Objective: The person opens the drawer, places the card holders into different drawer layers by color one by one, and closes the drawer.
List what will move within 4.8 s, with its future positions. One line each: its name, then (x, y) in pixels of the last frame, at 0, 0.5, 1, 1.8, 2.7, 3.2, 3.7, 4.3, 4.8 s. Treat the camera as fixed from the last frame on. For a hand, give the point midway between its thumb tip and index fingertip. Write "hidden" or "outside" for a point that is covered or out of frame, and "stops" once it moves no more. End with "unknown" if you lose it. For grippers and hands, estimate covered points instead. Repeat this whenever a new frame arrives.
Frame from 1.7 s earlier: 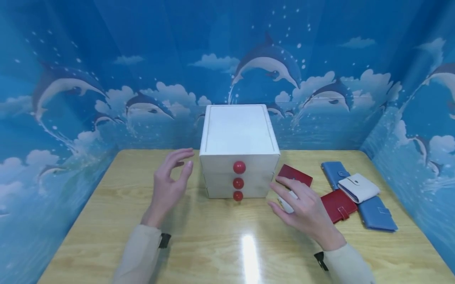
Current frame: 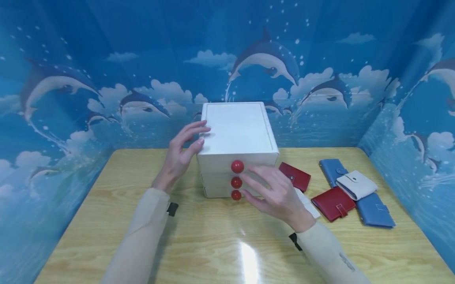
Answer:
white top drawer with red knob: (237, 163) (237, 163) (237, 162) (237, 163) (238, 168) (239, 170) (239, 173) (239, 175) (239, 178)
right hand: (240, 183) (236, 179) (234, 174) (233, 176) (233, 182) (234, 188) (236, 193) (238, 194) (238, 199)

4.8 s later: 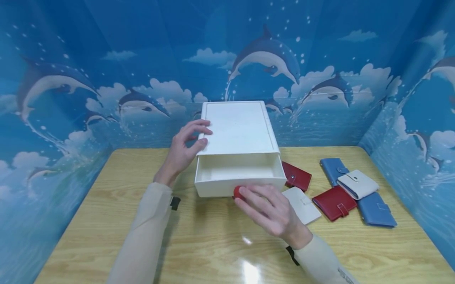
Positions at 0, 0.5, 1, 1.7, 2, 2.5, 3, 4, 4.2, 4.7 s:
right hand: (238, 200) (239, 206) (240, 210) (250, 214) (260, 217) (286, 215) (303, 206) (314, 196) (316, 198) (322, 205)

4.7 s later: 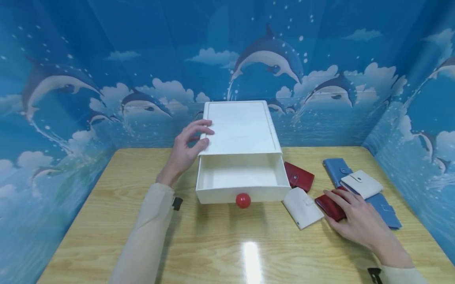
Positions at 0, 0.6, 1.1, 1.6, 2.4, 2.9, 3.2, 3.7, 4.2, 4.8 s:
red card holder with strap: (335, 204) (335, 203) (337, 203) (338, 199) (331, 200) (329, 200) (324, 198) (316, 191) hidden hidden
right hand: (325, 206) (326, 209) (329, 208) (333, 202) (332, 209) (333, 206) (333, 205) (334, 198) (337, 194) (336, 193)

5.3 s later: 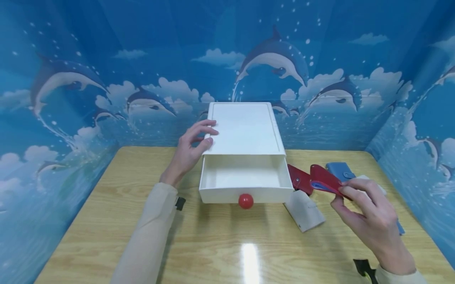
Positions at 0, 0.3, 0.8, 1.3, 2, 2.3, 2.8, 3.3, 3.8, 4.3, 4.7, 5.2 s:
red card holder with strap: (328, 181) (326, 177) (319, 174) (310, 173) (293, 173) (279, 173) (261, 170) (254, 167) (247, 164) (241, 160) stops
right hand: (340, 196) (339, 192) (331, 189) (321, 190) (305, 194) (288, 193) (267, 188) (258, 179) (253, 172) (246, 169) (242, 174) (239, 177)

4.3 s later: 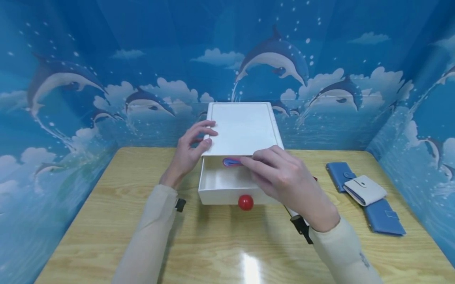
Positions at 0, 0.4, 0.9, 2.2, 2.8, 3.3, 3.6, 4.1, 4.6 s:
red card holder with strap: (240, 162) (238, 161) (238, 164) (245, 175) stops
right hand: (246, 170) (242, 176) (238, 179) (257, 175) (275, 169) (288, 168) (292, 170) (300, 172) (304, 175)

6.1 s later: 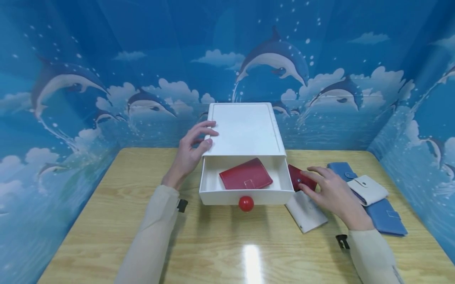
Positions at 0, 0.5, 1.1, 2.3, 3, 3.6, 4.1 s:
right hand: (301, 180) (294, 179) (293, 181) (299, 177) (305, 180) (311, 180) (313, 180)

